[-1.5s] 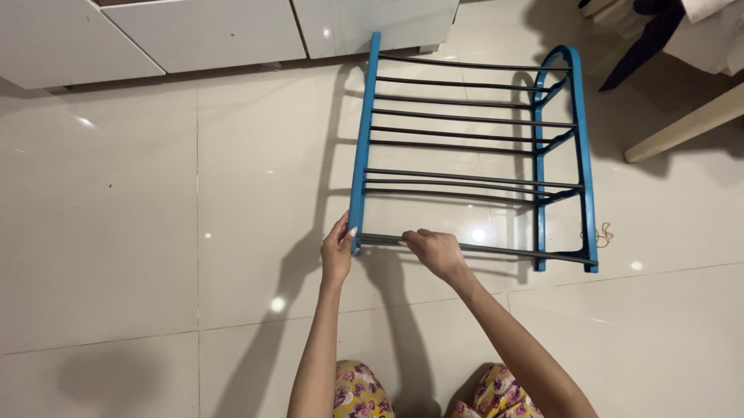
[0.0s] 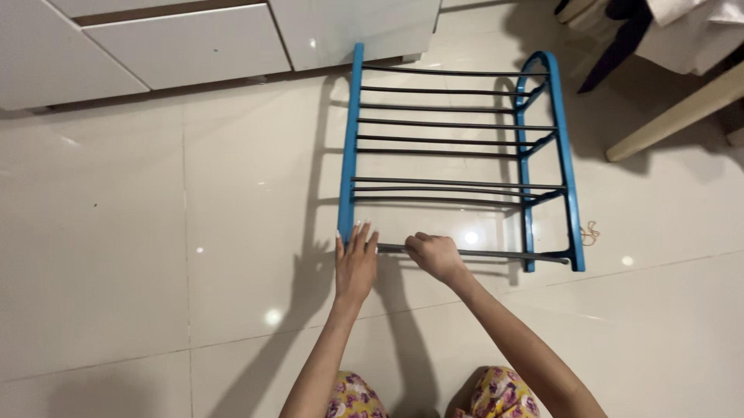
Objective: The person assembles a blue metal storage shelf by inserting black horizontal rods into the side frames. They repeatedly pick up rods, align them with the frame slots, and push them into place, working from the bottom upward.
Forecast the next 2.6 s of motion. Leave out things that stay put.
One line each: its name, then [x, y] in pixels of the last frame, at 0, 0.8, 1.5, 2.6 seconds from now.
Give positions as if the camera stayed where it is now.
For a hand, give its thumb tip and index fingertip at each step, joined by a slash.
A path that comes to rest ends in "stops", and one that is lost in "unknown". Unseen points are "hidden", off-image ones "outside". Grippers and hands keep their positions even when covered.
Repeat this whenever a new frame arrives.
black metal rod: [467, 252] [451, 252] [457, 245] [448, 247]
left hand: [373, 251]/[375, 232] [527, 260]/[536, 252] [550, 251]/[568, 243] [555, 253]/[568, 248]
right hand: [408, 250]/[411, 246] [589, 266]/[600, 252] [578, 257]/[582, 241] [573, 264]/[576, 247]

